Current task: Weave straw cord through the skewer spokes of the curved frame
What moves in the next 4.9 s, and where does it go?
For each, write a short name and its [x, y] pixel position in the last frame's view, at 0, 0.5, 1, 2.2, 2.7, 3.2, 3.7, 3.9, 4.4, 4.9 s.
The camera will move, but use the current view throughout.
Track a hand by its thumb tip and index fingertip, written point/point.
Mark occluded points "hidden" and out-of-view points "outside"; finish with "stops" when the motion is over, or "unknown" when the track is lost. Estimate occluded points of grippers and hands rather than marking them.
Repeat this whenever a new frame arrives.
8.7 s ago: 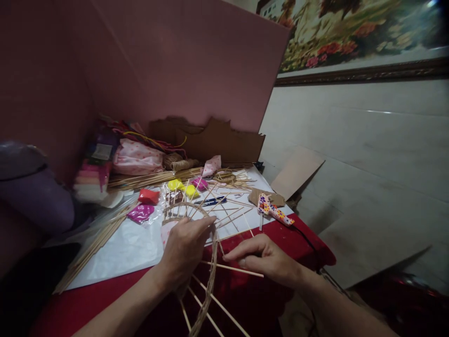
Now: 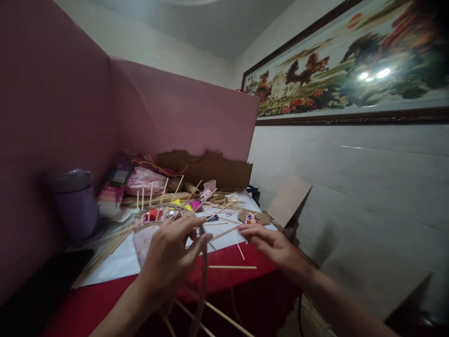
curved skewer frame with polka-dot base: [175, 253] [168, 242] [173, 242] [177, 239] [178, 239] [177, 238] [177, 238] [181, 238] stops
thin straw cord: [233, 300] [192, 227] [192, 230] [194, 227] [195, 228] [195, 228] [199, 232] [204, 234] [208, 243] [218, 243]
left hand: [208, 233]/[209, 221] [189, 223]/[188, 215] [188, 233]/[187, 219] [191, 229]/[194, 225] [192, 231]/[196, 225] [192, 229]/[197, 224] [192, 234]/[198, 221] [201, 239]/[204, 221] [204, 241]/[206, 229] [201, 239]/[206, 234]
right hand: [250, 236]/[241, 235] [192, 226]/[191, 232] [195, 228]/[194, 234] [197, 225]/[195, 231] [198, 228]/[200, 231] [195, 230]/[197, 236] [200, 233]/[200, 236] [206, 236]/[205, 238] [209, 247]/[207, 244] [223, 245]/[219, 248]

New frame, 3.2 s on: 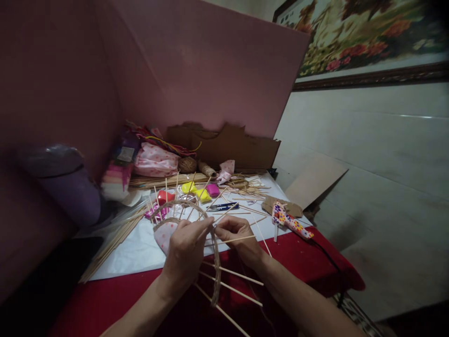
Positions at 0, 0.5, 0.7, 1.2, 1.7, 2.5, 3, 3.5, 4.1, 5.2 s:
curved skewer frame with polka-dot base: [192, 239] [191, 238] [196, 238] [201, 237] [198, 235] [197, 232] [198, 232] [198, 232] [198, 232] [202, 224]
thin straw cord: [214, 226] [219, 229] [226, 232] [230, 245] [245, 247] [237, 261] [231, 262] [230, 263] [231, 261] [236, 252]
left hand: [210, 227]/[217, 220] [211, 233]/[218, 217] [222, 240]/[226, 217] [225, 241]/[228, 228] [222, 238]/[228, 232] [221, 236]/[224, 227] [221, 234]/[228, 225] [220, 235]/[224, 238] [222, 241]/[228, 228] [228, 246]/[236, 233]
right hand: [215, 230]/[217, 235] [221, 231]/[220, 234] [227, 236]/[227, 236] [232, 250]/[229, 246] [251, 250]/[246, 253] [254, 276]/[241, 271] [242, 275]/[227, 271] [242, 277]/[228, 273] [245, 279]/[228, 271] [241, 262]/[231, 264]

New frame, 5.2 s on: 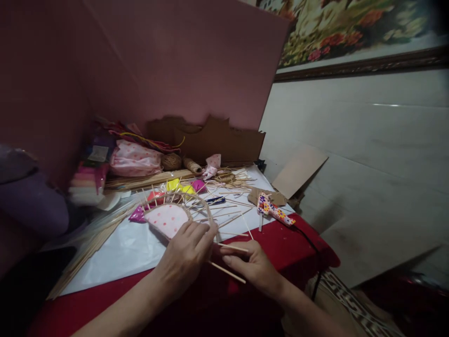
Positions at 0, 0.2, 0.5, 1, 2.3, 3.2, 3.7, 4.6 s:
curved skewer frame with polka-dot base: [184, 224] [188, 221] [187, 218] [187, 219] [192, 217] [189, 219] stops
thin straw cord: [219, 248] [219, 242] [217, 243] [217, 245] [225, 246] [216, 266] [227, 246] [237, 232]
left hand: [211, 243]/[219, 229] [214, 233]/[219, 224] [209, 235]/[217, 226] [213, 234]/[219, 226] [213, 240]/[226, 233] stops
right hand: [224, 258]/[215, 260] [224, 254]/[215, 245] [224, 256]/[216, 247] [222, 263]/[213, 248] [234, 254]/[224, 250] [225, 288]/[211, 276] [239, 257]/[227, 249] [242, 231]/[243, 239]

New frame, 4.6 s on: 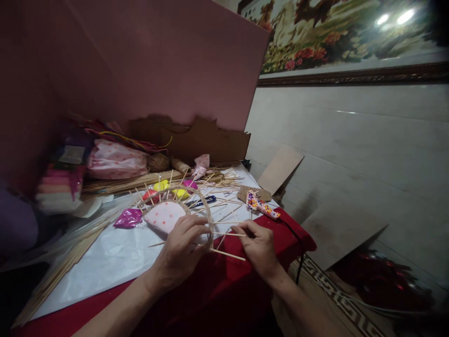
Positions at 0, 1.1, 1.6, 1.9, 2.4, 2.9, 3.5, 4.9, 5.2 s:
thin straw cord: [230, 228] [215, 219] [228, 220] [217, 219] [207, 218] [209, 214] [209, 218] [211, 214] [210, 214]
left hand: [208, 239]/[211, 233] [205, 241]/[218, 239] [207, 243]/[218, 243] [208, 245]/[220, 244] [208, 244]/[219, 243] [209, 244]/[218, 244] [208, 247]/[220, 243] [209, 252]/[219, 232] [205, 249]/[218, 231]
right hand: [234, 227]/[235, 235] [216, 215]/[218, 225] [230, 217]/[234, 221] [219, 216]/[223, 220] [206, 215]/[211, 217] [207, 212]/[212, 213] [206, 217]/[215, 216] [209, 215]/[211, 215] [207, 218]/[211, 216]

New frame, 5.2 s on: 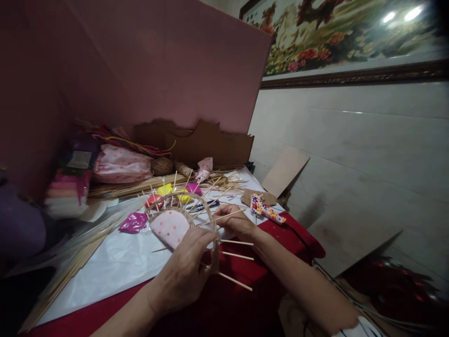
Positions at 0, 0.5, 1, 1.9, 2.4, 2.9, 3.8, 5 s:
curved skewer frame with polka-dot base: [187, 230] [191, 232] [191, 230] [175, 246] [175, 248] [173, 247] [178, 253] [176, 254]
thin straw cord: [214, 219] [214, 214] [215, 211] [205, 226] [203, 224] [205, 225] [202, 206] [201, 210]
left hand: [209, 255]/[222, 237] [214, 257]/[229, 238] [216, 255]/[231, 242] [212, 255]/[217, 249] [198, 237]/[201, 242] [197, 230]/[201, 222] [204, 238]/[204, 236] [207, 240]/[200, 236]
right hand: [210, 223]/[214, 221] [207, 218]/[211, 220] [211, 209]/[212, 215] [205, 228]/[203, 229] [203, 226]/[199, 227] [206, 224]/[205, 228] [201, 203]/[209, 202] [202, 206]/[209, 207]

